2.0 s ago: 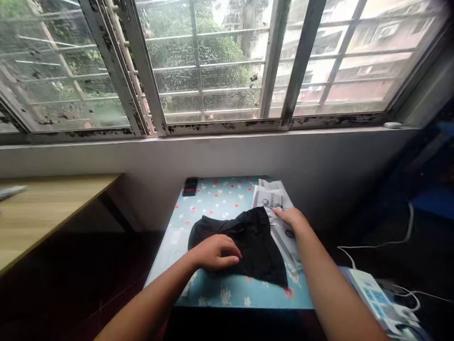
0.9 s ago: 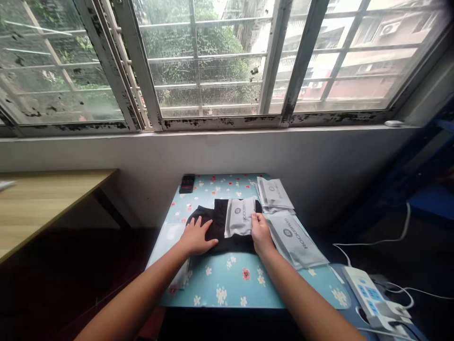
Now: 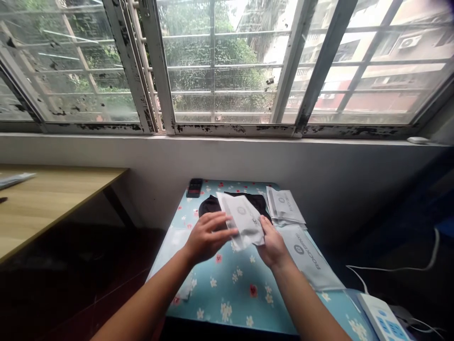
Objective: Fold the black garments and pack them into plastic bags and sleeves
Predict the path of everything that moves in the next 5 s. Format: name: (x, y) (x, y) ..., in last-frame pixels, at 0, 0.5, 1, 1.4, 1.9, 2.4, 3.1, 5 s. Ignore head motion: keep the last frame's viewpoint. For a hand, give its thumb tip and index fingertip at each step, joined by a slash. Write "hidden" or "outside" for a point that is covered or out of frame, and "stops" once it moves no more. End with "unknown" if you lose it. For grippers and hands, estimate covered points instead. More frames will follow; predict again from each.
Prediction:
frosted plastic zip bag: (241, 220) (257, 319) (247, 324) (286, 312) (278, 301) (279, 320) (263, 328) (180, 258)
black garment: hidden hidden hidden hidden hidden (273, 298) (281, 313) hidden
left hand: (229, 236)/(237, 231) (254, 279)/(265, 281) (286, 311)/(286, 301) (242, 271)/(245, 272) (226, 269)/(230, 268) (247, 305)/(249, 305) (253, 327)/(261, 295) (164, 263)/(179, 243)
right hand: (260, 215)/(254, 215) (280, 284)/(275, 280) (285, 311)/(276, 303) (311, 296)/(306, 292) (313, 290)/(308, 287) (282, 313)/(273, 293) (291, 308)/(284, 297) unknown

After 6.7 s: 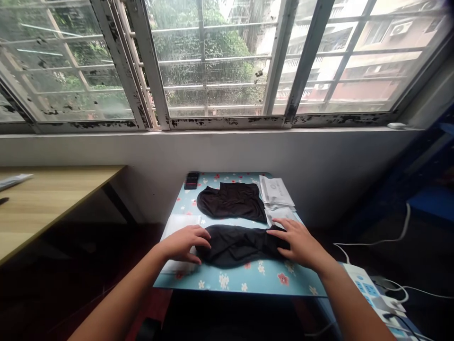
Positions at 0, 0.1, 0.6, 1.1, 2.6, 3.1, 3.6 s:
black garment: (240, 244) (240, 244) (241, 203) (232, 195) (234, 199) stops
frosted plastic zip bag: (282, 217) (282, 217) (282, 217) (282, 217) hidden (259, 269) (269, 274)
left hand: (202, 262)/(212, 247) (202, 253)/(208, 249) (201, 181)/(201, 182) (207, 202)/(210, 193) (252, 312)/(260, 300) (265, 307)/(269, 299) (232, 257)/(236, 261)
right hand: (280, 245)/(270, 234) (280, 242)/(273, 241) (265, 184)/(265, 187) (256, 212)/(254, 209) unknown

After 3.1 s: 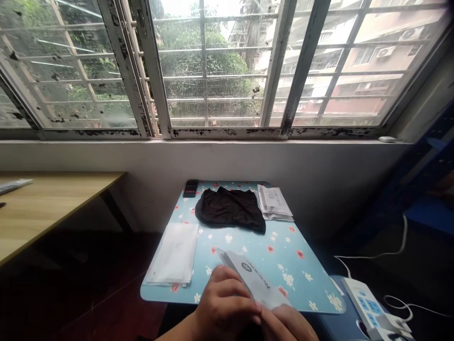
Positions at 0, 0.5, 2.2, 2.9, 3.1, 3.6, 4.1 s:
frosted plastic zip bag: (254, 279) (264, 285) (178, 238) (177, 253) stops
black garment: hidden hidden (302, 276) (237, 283) (235, 285) (224, 210) (233, 212)
left hand: (261, 321)/(265, 313) (229, 269)/(232, 272) (167, 262)/(184, 242) (213, 282)/(247, 283) (196, 272)/(237, 273) (175, 197)/(189, 199) (204, 222)/(205, 220)

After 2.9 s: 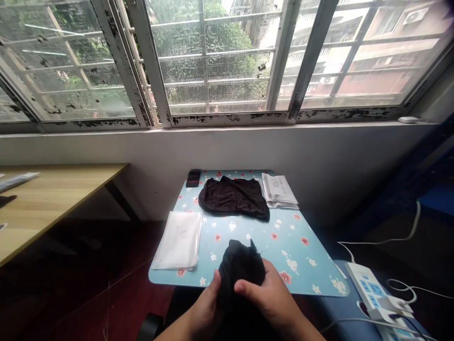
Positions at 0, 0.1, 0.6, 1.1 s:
black garment: (241, 270) (239, 271) (228, 199) (236, 201)
left hand: (217, 268)/(251, 269) (201, 259)/(242, 260) (177, 187)/(191, 189) (207, 211)/(209, 209)
right hand: (234, 282)/(235, 262) (246, 277)/(243, 261) (259, 191)/(261, 191) (270, 211)/(266, 211)

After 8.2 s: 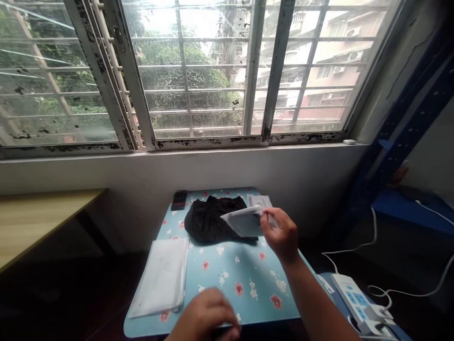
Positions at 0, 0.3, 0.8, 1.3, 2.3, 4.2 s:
frosted plastic zip bag: (245, 222) (229, 277) (244, 268) (228, 267) (193, 250) (162, 288)
black garment: hidden (228, 284) (243, 271) (230, 264) (305, 226) (212, 240)
left hand: (236, 317)/(242, 311) (239, 243)/(242, 231) (223, 265)/(229, 250) (201, 269)/(207, 264) (162, 249)/(164, 244) (161, 237)/(181, 232)
right hand: (264, 216)/(261, 213) (245, 246)/(242, 246) (267, 247)/(265, 246) (258, 250)/(256, 251) (307, 229)/(312, 219) (248, 222)/(246, 218)

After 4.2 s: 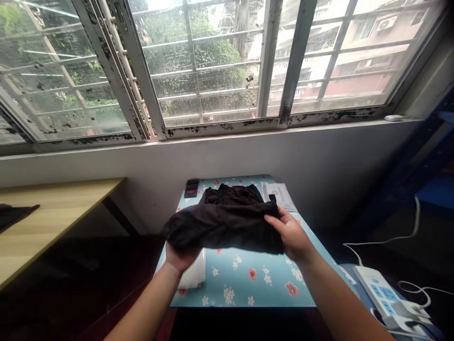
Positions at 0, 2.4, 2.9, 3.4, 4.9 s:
black garment: (226, 228) (234, 211) stops
frosted plastic zip bag: (279, 196) (256, 306) (268, 318) (279, 313) (264, 311)
left hand: (176, 223)/(195, 219) outside/(273, 320) (272, 324)/(274, 311) (250, 305)/(254, 300) (253, 326)/(254, 317)

